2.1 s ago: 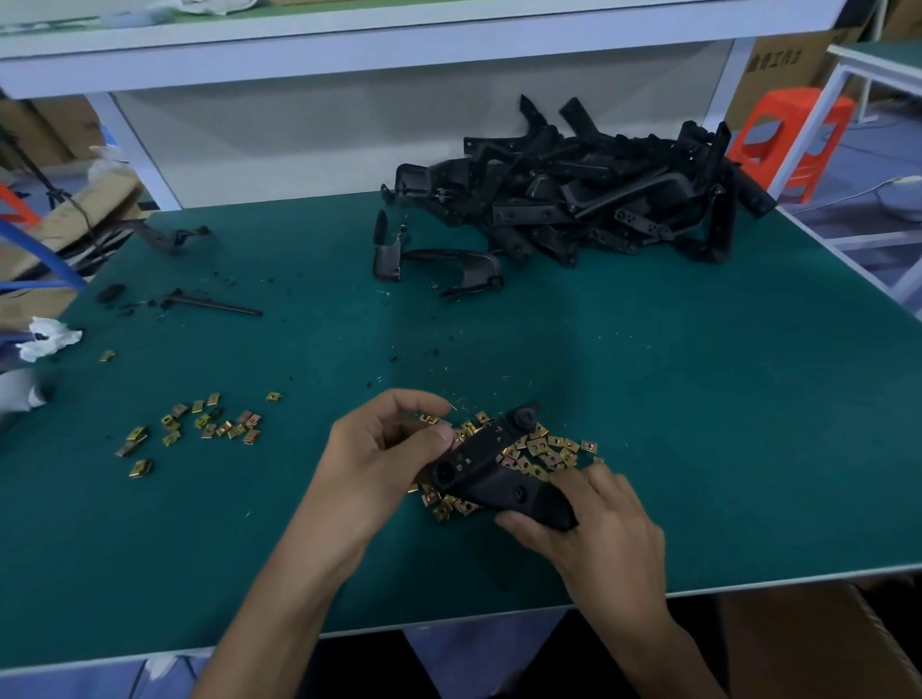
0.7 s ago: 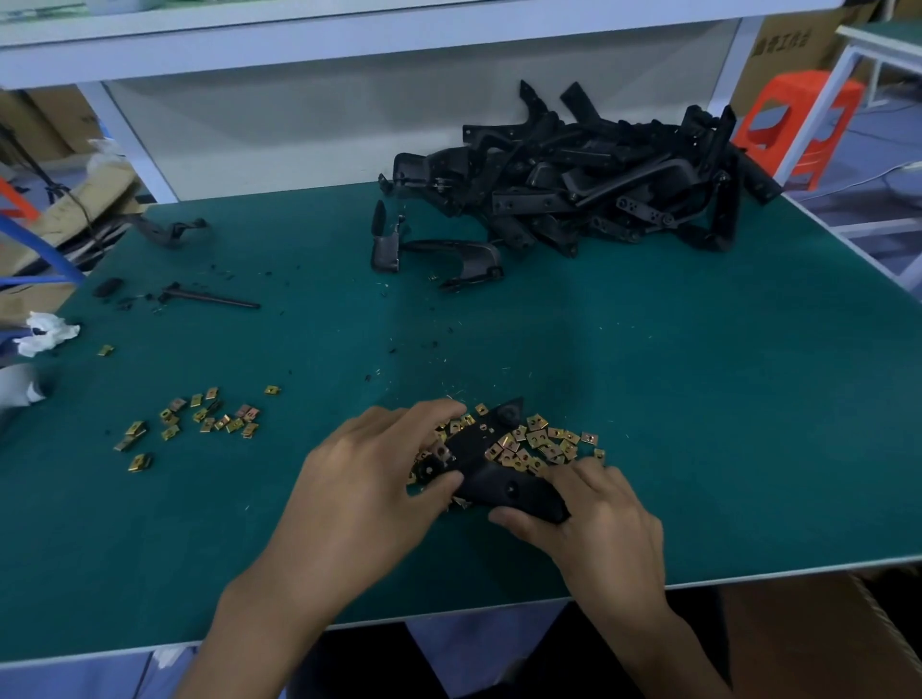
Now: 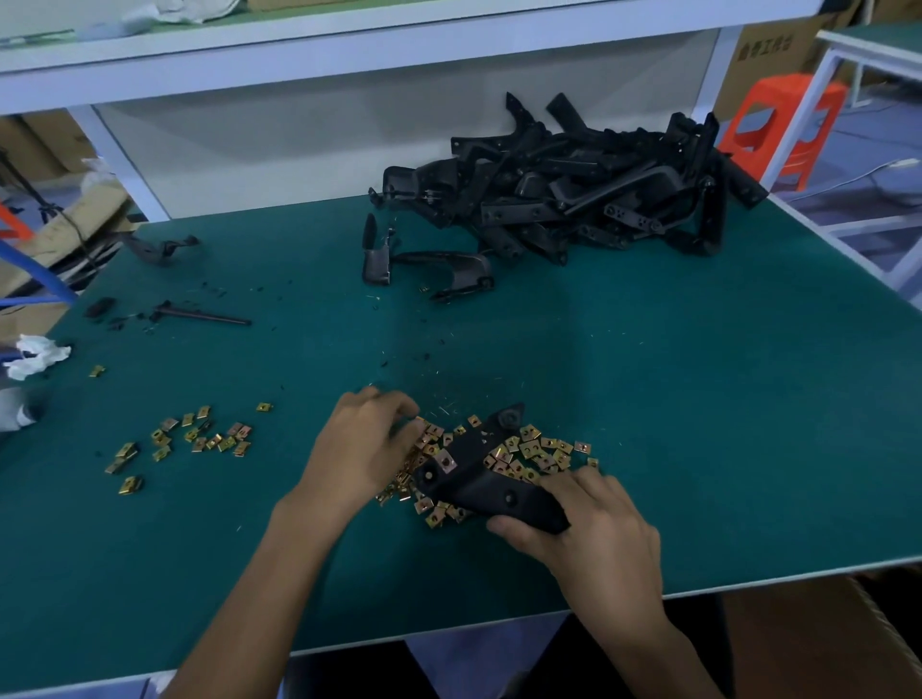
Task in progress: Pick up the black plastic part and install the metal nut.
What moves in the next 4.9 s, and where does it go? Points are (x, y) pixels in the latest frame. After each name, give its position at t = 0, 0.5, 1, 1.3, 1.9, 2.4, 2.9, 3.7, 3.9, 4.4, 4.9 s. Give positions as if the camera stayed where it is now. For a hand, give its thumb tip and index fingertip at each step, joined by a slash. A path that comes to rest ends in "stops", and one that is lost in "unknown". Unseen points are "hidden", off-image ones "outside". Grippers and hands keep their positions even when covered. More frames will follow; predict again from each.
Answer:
brass clip nut: (445, 461) (443, 460) (443, 462) (441, 464) (436, 469) (427, 482) (429, 477) (432, 469) (432, 468) (431, 471) (423, 488)
brass clip nut: hidden hidden hidden hidden hidden (466, 433) (460, 422) (451, 407) (454, 413) (462, 427) (455, 442)
left hand: (418, 421)/(414, 414) (413, 420)/(426, 411) (408, 409)/(418, 402) (429, 402)/(432, 390) (459, 414)/(478, 399) (457, 430)/(473, 427) (500, 459)/(494, 386) (451, 419)/(453, 392) (453, 417)/(464, 398) (457, 428)/(467, 395) (454, 439)/(469, 405)

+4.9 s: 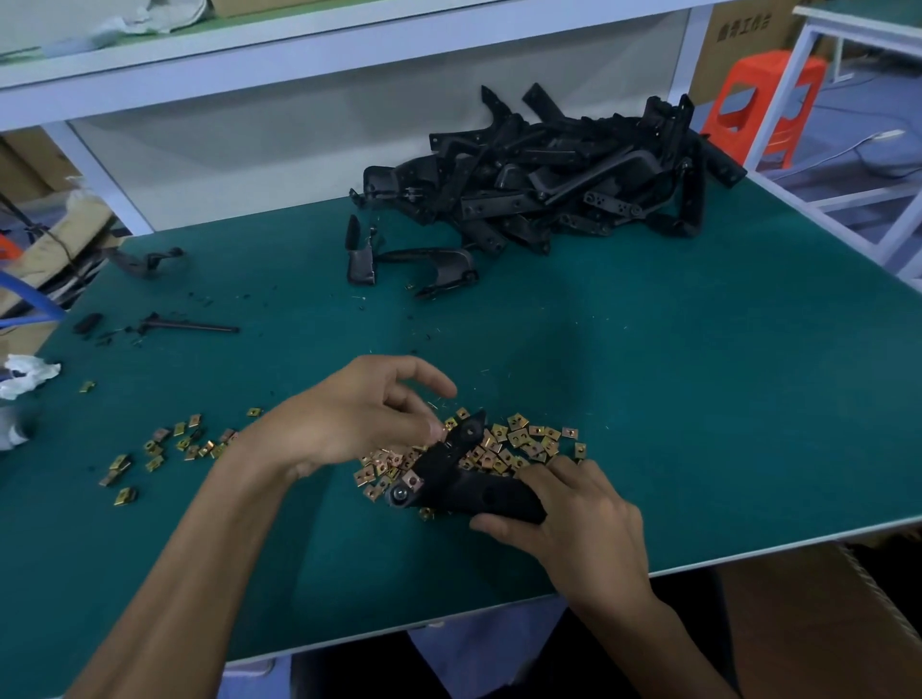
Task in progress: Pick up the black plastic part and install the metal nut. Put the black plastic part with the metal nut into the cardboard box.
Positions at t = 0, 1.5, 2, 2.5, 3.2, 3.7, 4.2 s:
black plastic bracket: (439, 265) (439, 265) (439, 265) (439, 265) (439, 265) (503, 277) (568, 436)

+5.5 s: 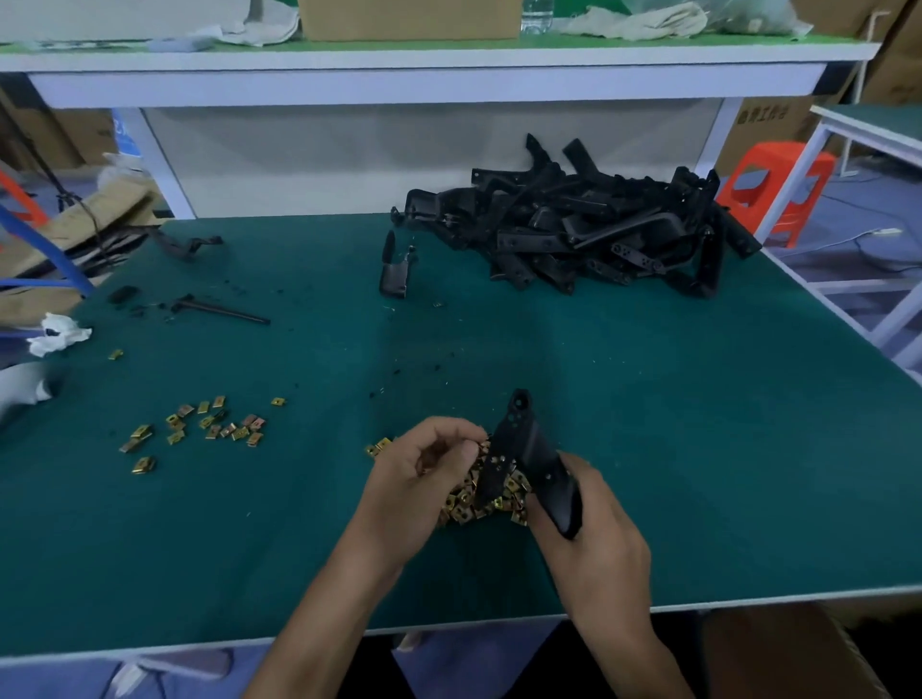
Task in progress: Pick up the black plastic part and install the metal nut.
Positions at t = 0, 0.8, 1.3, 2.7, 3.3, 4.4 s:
brass clip nut: (481, 448) (468, 472) (485, 482) (502, 461) (494, 466) (492, 466)
left hand: (468, 446)/(489, 443) (469, 475)/(468, 432) (480, 481)/(492, 441) (464, 406)/(468, 393) (489, 399)/(493, 430) (490, 400)/(492, 430)

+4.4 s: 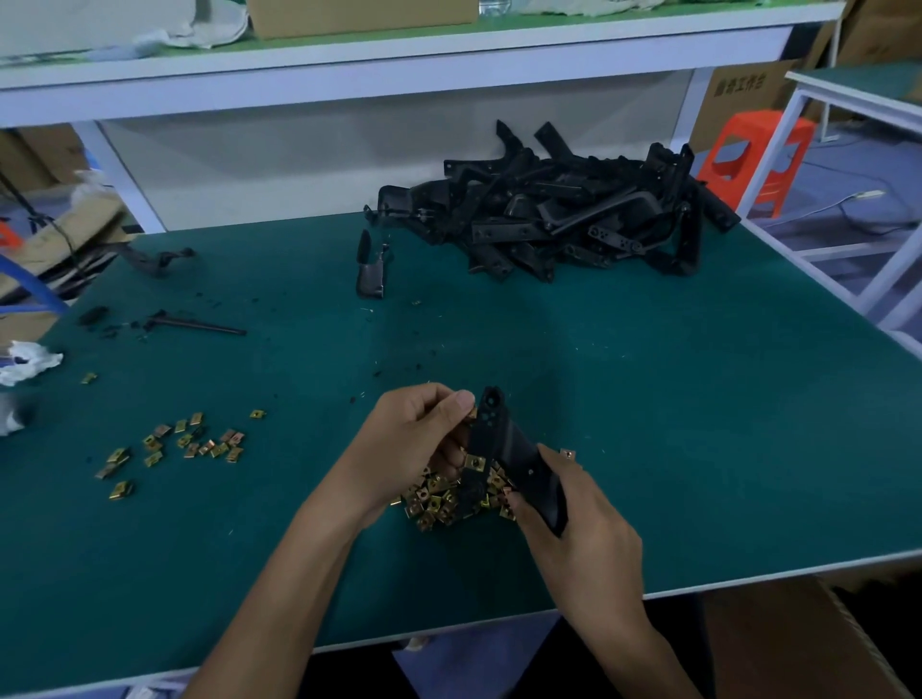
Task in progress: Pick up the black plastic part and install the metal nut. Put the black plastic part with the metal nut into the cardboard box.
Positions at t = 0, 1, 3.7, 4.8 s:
black plastic bracket: (513, 455) (538, 448) hidden hidden
black plastic bracket: (370, 272) (370, 272) (514, 467) (523, 458)
brass clip nut: (475, 463) (494, 452) hidden hidden
brass clip nut: (471, 414) (520, 408) hidden hidden
left hand: (466, 397)/(470, 427) (513, 377)/(494, 434) (499, 492)/(503, 443) (455, 409)/(456, 410)
right hand: (511, 501)/(543, 450) (524, 495)/(554, 448) (527, 475)/(549, 431) (525, 516)/(546, 476)

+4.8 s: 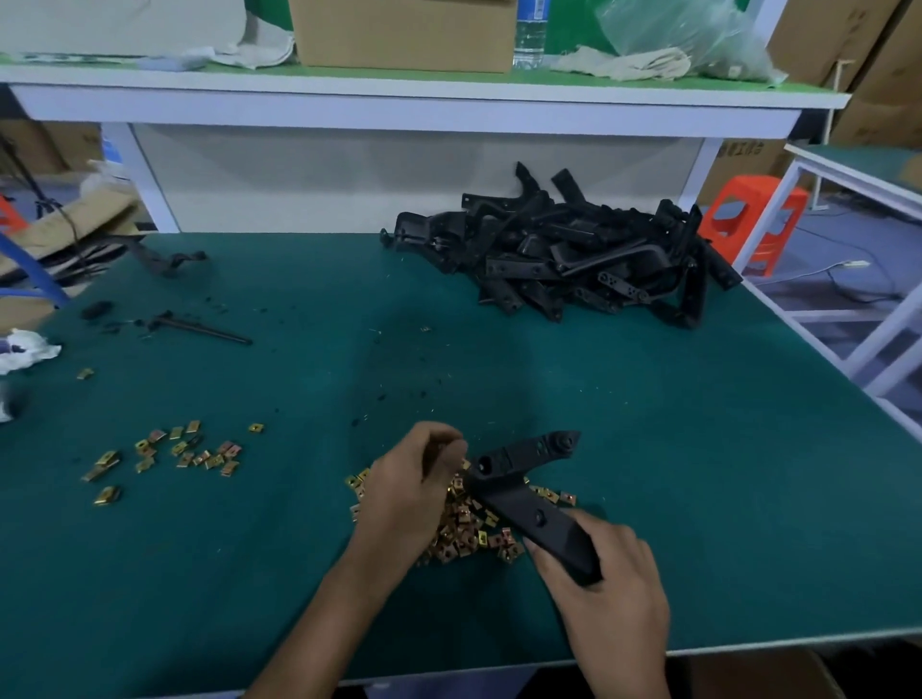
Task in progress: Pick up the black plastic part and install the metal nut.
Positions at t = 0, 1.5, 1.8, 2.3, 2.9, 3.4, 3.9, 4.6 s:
black plastic bracket: (524, 499) (507, 513) (505, 514) (501, 517) (511, 522) (537, 499) (533, 501) (526, 502)
brass clip nut: hidden (444, 451) (448, 459) (453, 469) (484, 455) (505, 445) (500, 451) (494, 453)
left hand: (462, 444)/(463, 445) (439, 453)/(445, 445) (437, 457)/(452, 446) (441, 466)/(460, 459) (471, 497)/(473, 445) (450, 438)/(461, 423) (449, 452)/(454, 449) (457, 464)/(459, 463)

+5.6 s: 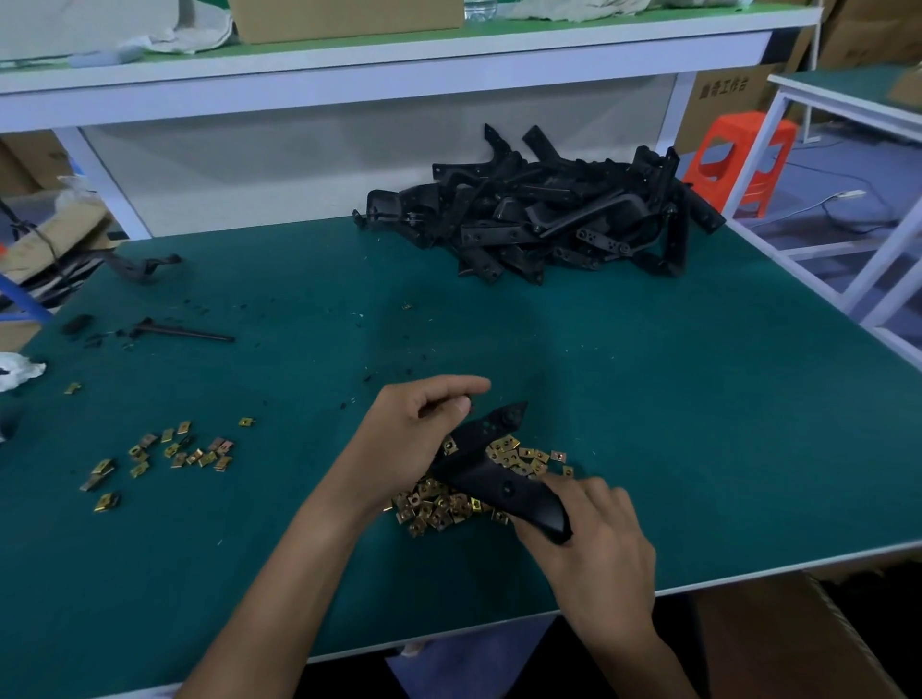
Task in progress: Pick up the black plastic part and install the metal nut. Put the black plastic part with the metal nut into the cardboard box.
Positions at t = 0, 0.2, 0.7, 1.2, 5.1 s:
left hand: (464, 400)/(492, 386) (466, 406)/(485, 400) (496, 444)/(490, 406) (499, 443)/(492, 409) unknown

